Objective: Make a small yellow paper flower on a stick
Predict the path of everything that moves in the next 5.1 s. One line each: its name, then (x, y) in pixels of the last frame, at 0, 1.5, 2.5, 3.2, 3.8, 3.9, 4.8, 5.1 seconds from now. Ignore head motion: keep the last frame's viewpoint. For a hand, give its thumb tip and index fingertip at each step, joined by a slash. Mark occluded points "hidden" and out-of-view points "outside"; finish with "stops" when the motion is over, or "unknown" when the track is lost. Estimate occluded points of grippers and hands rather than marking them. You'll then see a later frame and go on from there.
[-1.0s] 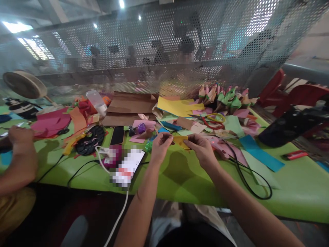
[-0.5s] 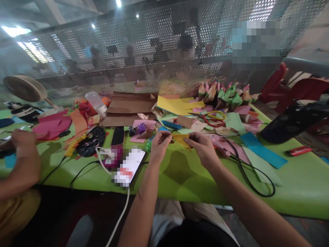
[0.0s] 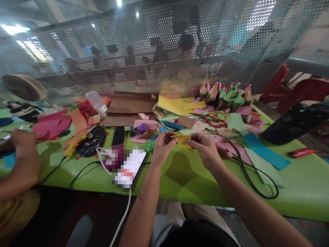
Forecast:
small yellow paper flower piece: (182, 140) (184, 145) (185, 147) (185, 146) (186, 146) (186, 146) (185, 144) (185, 143)
left hand: (179, 139)/(174, 136) (180, 140)/(177, 140) (182, 143)/(180, 142) (180, 141)/(178, 140) (182, 142)/(180, 141) (181, 142)/(179, 141) (179, 140)/(176, 139) (178, 139)/(175, 139)

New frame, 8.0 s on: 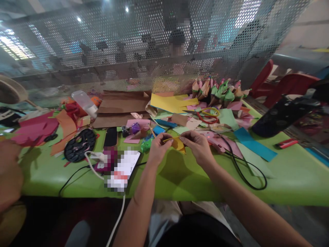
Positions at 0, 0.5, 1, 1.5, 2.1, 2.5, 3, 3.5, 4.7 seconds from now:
small yellow paper flower piece: (177, 144) (177, 145) (176, 144) (170, 137) (178, 136) (179, 138) (181, 138) (180, 139) (181, 141)
left hand: (174, 141)/(171, 139) (174, 141)/(172, 140) (173, 140)/(171, 139) (168, 135)/(164, 137) (174, 138)/(175, 136) (179, 142)/(177, 141) (180, 142)/(179, 141) (178, 143)/(178, 142) (178, 144)/(179, 143)

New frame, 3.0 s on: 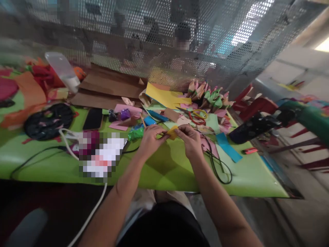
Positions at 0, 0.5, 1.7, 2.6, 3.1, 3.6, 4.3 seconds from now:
small yellow paper flower piece: (172, 132) (171, 133) (171, 135) (171, 136) (169, 129) (167, 128) (166, 134)
left hand: (171, 136)/(170, 135) (168, 137)/(168, 136) (167, 138)/(168, 137) (168, 138)/(168, 138) (165, 134)/(166, 134) (159, 125)/(159, 125) (163, 129)/(162, 129)
right hand: (175, 130)/(176, 132) (174, 130)/(176, 132) (174, 129)/(175, 133) (173, 130)/(175, 133) (168, 134)/(170, 131) (173, 134)/(173, 133) (170, 132)/(171, 134)

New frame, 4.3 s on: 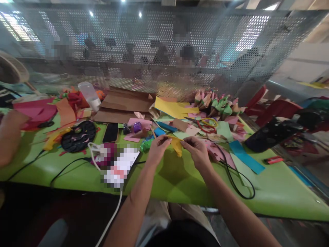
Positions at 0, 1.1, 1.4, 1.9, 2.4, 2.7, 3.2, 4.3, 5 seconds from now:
left hand: (173, 139)/(172, 139) (169, 137)/(169, 139) (172, 138)/(170, 139) (172, 137)/(170, 132) (180, 144)/(179, 145) (179, 145)/(179, 145) (179, 146)/(178, 146) stops

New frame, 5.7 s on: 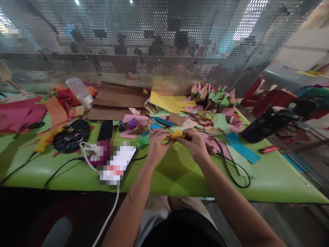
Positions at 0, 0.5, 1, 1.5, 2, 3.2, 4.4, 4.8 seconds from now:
left hand: (175, 138)/(173, 136) (167, 133)/(167, 135) (165, 135)/(165, 135) (166, 135)/(167, 132) (173, 139)/(174, 138) (174, 142)/(175, 140) (172, 137)/(171, 131) (165, 132)/(167, 135)
right hand: (175, 137)/(179, 138) (177, 138)/(176, 139) (175, 142)/(172, 137) (176, 136)/(178, 137) (178, 135)/(181, 136) (180, 134)/(182, 137) (178, 135)/(180, 134) (177, 137)/(179, 137)

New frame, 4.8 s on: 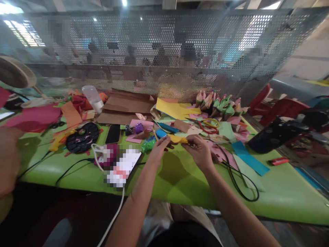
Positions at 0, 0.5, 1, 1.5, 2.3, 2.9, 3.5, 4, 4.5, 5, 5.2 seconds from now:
small yellow paper flower piece: (177, 139) (180, 139) (182, 138) (180, 138) (175, 141) (183, 140) (188, 137) (193, 136) (193, 140) stops
left hand: (171, 137)/(172, 140) (174, 143)/(175, 142) (180, 144)/(177, 141) (179, 143)/(176, 140) (172, 140)/(171, 141) (171, 137)/(168, 135) (185, 139)/(183, 140) (191, 138)/(190, 139) (192, 143)/(190, 144) (190, 146)/(190, 146) (189, 145)/(189, 145)
right hand: (182, 143)/(184, 143) (182, 141)/(184, 140) (182, 141)/(185, 141) (181, 142)/(185, 140) (181, 142)/(182, 141) (181, 141)/(185, 143) (188, 134)/(191, 137) (196, 131)/(195, 135) (195, 135)/(196, 141) stops

